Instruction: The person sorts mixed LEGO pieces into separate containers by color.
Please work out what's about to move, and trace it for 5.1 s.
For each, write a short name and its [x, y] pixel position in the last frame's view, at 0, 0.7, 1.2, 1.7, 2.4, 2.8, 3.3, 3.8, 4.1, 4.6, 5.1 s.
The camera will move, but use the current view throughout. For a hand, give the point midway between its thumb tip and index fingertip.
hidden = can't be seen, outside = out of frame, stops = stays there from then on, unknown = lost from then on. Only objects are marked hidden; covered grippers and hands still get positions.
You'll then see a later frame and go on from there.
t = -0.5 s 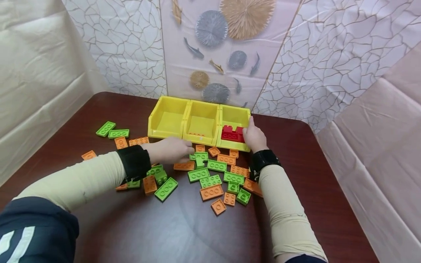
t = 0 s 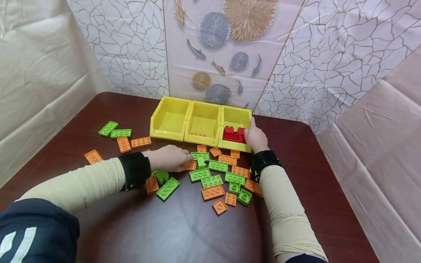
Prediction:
long orange LEGO plate: [188, 166] [199, 135] [202, 132] [201, 133] stops
long orange LEGO plate: [212, 192] [212, 192] [212, 192] [212, 192] [212, 192] [216, 192] [219, 195] [211, 168] [204, 144] [204, 125] [202, 132]
left hand: [192, 165] [202, 136] [205, 130] [204, 129] [215, 169] [217, 190] [218, 193] [212, 168] [206, 141] [204, 124] [202, 128]

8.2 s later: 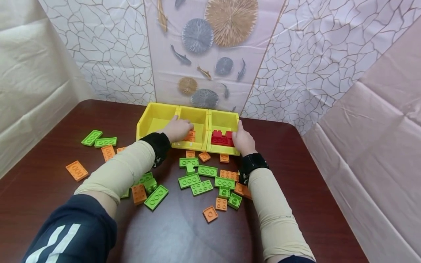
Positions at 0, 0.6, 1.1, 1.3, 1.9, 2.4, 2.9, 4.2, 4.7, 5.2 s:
long orange LEGO plate: [229, 175] [229, 175] [229, 175] [233, 174] [229, 172] [216, 149] [192, 125] [187, 129] stops
left hand: [195, 131] [222, 155] [234, 173] [233, 172] [230, 170] [216, 147] [194, 124] [184, 121] [149, 117] unknown

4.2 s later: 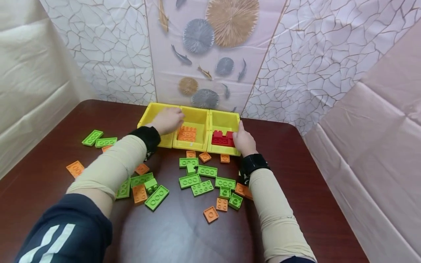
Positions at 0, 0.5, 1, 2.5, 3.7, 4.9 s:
small square orange LEGO plate: [249, 194] [249, 194] [249, 194] [251, 183] [198, 140] [196, 138]
left hand: [185, 121] [150, 118] unknown
right hand: [241, 126] [242, 127] [242, 126] [250, 181] [203, 143] [241, 185]

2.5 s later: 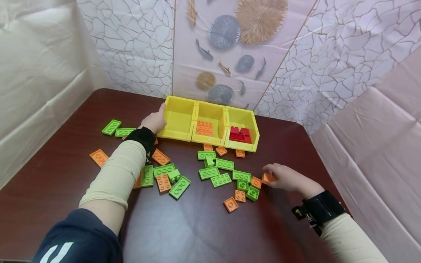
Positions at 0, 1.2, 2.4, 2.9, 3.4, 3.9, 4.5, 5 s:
small square orange LEGO plate: [269, 178] [217, 135] [215, 133] [215, 133] [215, 133] hidden hidden hidden
small square orange LEGO plate: [257, 183] hidden [257, 182] [257, 172] [221, 132] [205, 120] [202, 121] [201, 123]
right hand: [267, 176] [222, 138] [259, 180] [257, 174] [222, 135] [207, 121] [204, 122] [203, 123]

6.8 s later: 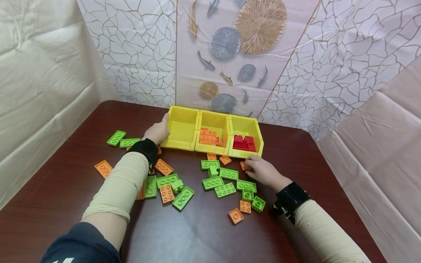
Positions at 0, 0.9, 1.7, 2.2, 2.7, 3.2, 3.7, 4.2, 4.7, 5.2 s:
small square orange LEGO plate: [245, 166] [225, 136] [211, 132] stops
small square orange LEGO plate: [225, 160] [225, 160] [225, 160] [225, 160] [225, 160] [225, 162] [219, 144] [204, 139] stops
right hand: [249, 171] [225, 140] [216, 133] [214, 136] [228, 157] [231, 166] [224, 149] [209, 143] [207, 144] [216, 156]

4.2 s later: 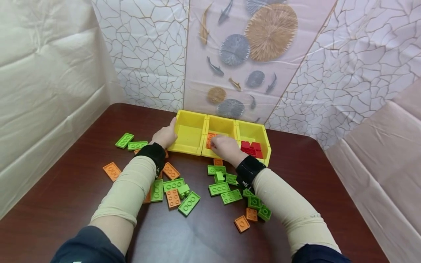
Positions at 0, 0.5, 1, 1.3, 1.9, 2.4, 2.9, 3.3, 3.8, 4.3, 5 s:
small square orange LEGO plate: [218, 161] [218, 161] [218, 161] [217, 161] [216, 162] [217, 164] [217, 162] [224, 150] [219, 145] stops
right hand: [217, 147] [214, 149] [223, 161] [223, 164] [224, 166] [222, 167] [222, 165] [225, 156] [223, 148] [223, 149] [235, 159]

